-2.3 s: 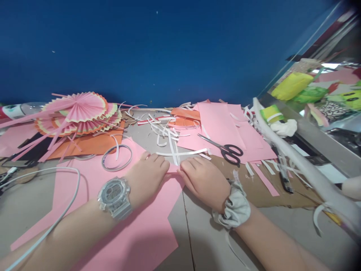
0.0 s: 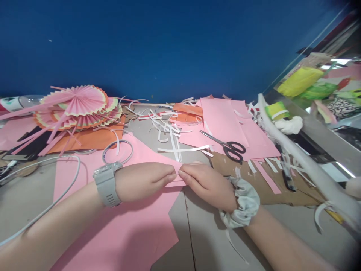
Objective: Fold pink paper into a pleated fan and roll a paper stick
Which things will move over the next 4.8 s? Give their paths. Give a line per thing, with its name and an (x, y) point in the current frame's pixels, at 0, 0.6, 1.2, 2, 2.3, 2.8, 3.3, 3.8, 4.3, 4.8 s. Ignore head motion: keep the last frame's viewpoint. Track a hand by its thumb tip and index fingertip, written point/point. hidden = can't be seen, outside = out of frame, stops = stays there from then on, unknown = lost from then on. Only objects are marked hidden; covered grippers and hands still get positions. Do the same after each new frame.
pleated pink paper with yellow edges: (177, 179) (174, 179) (174, 172) (179, 148) (179, 153) (179, 155) (180, 154) (175, 174) (176, 166) (175, 163)
left hand: (175, 173)/(163, 186) (173, 172)/(167, 185) (164, 170)/(163, 179) (162, 145)/(162, 148) (165, 149)/(164, 153) (169, 152)/(168, 156) (167, 152)/(166, 156) (169, 172)/(165, 186) (162, 164)/(168, 169) (164, 163)/(170, 163)
right hand: (180, 173)/(187, 183) (183, 176)/(181, 176) (187, 171)/(183, 174) (201, 148)/(203, 154) (198, 153)/(200, 158) (194, 156)/(196, 161) (196, 155)/(197, 162) (183, 172)/(181, 176) (190, 162)/(193, 168) (190, 164)/(185, 164)

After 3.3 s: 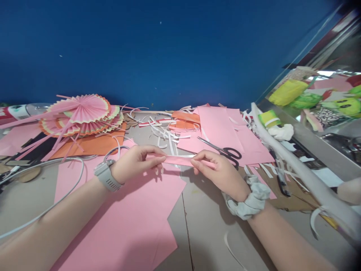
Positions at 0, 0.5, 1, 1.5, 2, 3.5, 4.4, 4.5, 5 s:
pleated pink paper with yellow edges: (178, 160) (173, 180) (175, 171) (174, 169) (174, 159) (171, 179) (167, 180) (167, 184) (168, 184)
left hand: (165, 159)/(165, 162) (168, 178)/(164, 191) (161, 170)/(167, 175) (163, 168)/(169, 169) (156, 159)/(163, 156) (179, 188)/(171, 190) (175, 183)/(166, 189) (179, 182)/(174, 191) (183, 176)/(186, 189)
right hand: (193, 161)/(195, 168) (182, 177)/(179, 182) (188, 168)/(190, 174) (188, 170)/(183, 170) (199, 161)/(191, 159) (191, 171)/(183, 160) (184, 174)/(179, 171) (183, 178)/(178, 175) (186, 171)/(180, 171)

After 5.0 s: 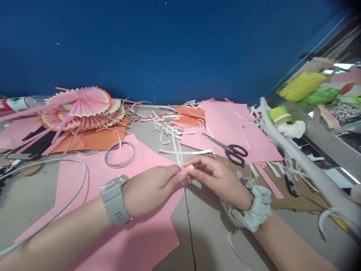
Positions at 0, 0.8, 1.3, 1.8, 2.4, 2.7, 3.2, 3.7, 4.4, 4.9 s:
pleated pink paper with yellow edges: (171, 181) (174, 188) (171, 190) (180, 182) (189, 176) (191, 176) (180, 155) (166, 151) (159, 149) (165, 148)
left hand: (187, 173)/(190, 186) (188, 179)/(187, 199) (189, 175)/(191, 196) (192, 181)/(194, 196) (193, 180)/(196, 194) (195, 182)/(193, 200) (183, 164)/(195, 173) (177, 160)/(187, 153) (170, 155)/(184, 154) (179, 164)/(188, 155)
right hand: (190, 168)/(184, 167) (189, 173)/(187, 176) (196, 161)/(201, 170) (207, 149)/(208, 159) (210, 146)/(210, 153) (213, 143)/(212, 151) (215, 147)/(204, 142) (180, 177)/(182, 177) (178, 167)/(178, 171) (179, 172)/(175, 171)

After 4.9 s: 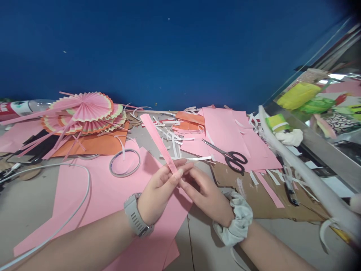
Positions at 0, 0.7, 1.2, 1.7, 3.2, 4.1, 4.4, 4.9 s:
pleated pink paper with yellow edges: (166, 155) (164, 159) (162, 163) (175, 152) (186, 182) (182, 190) stops
left hand: (180, 172)/(189, 163) (174, 162)/(181, 162) (156, 139)/(153, 138) (152, 136)/(148, 131) (195, 180)/(192, 196) (190, 185)/(192, 201) (193, 185)/(194, 199) (190, 186)/(194, 200)
right hand: (180, 180)/(175, 178) (181, 178)/(187, 186) (185, 182)/(193, 190) (204, 157)/(207, 165) (190, 168)/(171, 167) (194, 162)/(180, 168) (195, 161)/(184, 168) (201, 158)/(187, 169)

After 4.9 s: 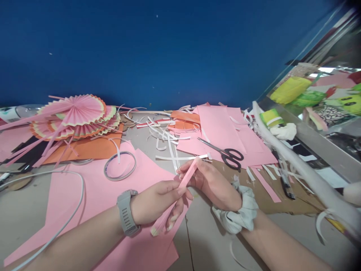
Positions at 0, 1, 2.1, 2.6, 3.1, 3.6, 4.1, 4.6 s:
pleated pink paper with yellow edges: (178, 190) (170, 206) (179, 199) (188, 195) (195, 186) (196, 184) (189, 192) (181, 182)
left hand: (187, 187)/(191, 200) (189, 176)/(194, 192) (190, 182)/(193, 201) (195, 198)/(196, 217) (197, 208)/(198, 221) (195, 217)/(203, 200) (196, 192)/(201, 202) (186, 178)/(193, 195)
right hand: (196, 158)/(183, 169) (186, 165)/(172, 172) (196, 159)/(180, 169) (203, 153)/(189, 162) (210, 148)/(196, 156) (212, 147)/(197, 155) (211, 157)/(183, 160) (183, 176)/(182, 183)

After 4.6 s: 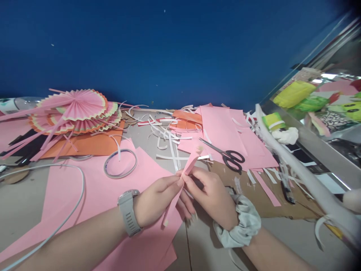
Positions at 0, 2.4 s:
left hand: (187, 178)/(193, 196) (182, 171)/(175, 183)
right hand: (184, 176)/(182, 184) (186, 181)/(183, 176)

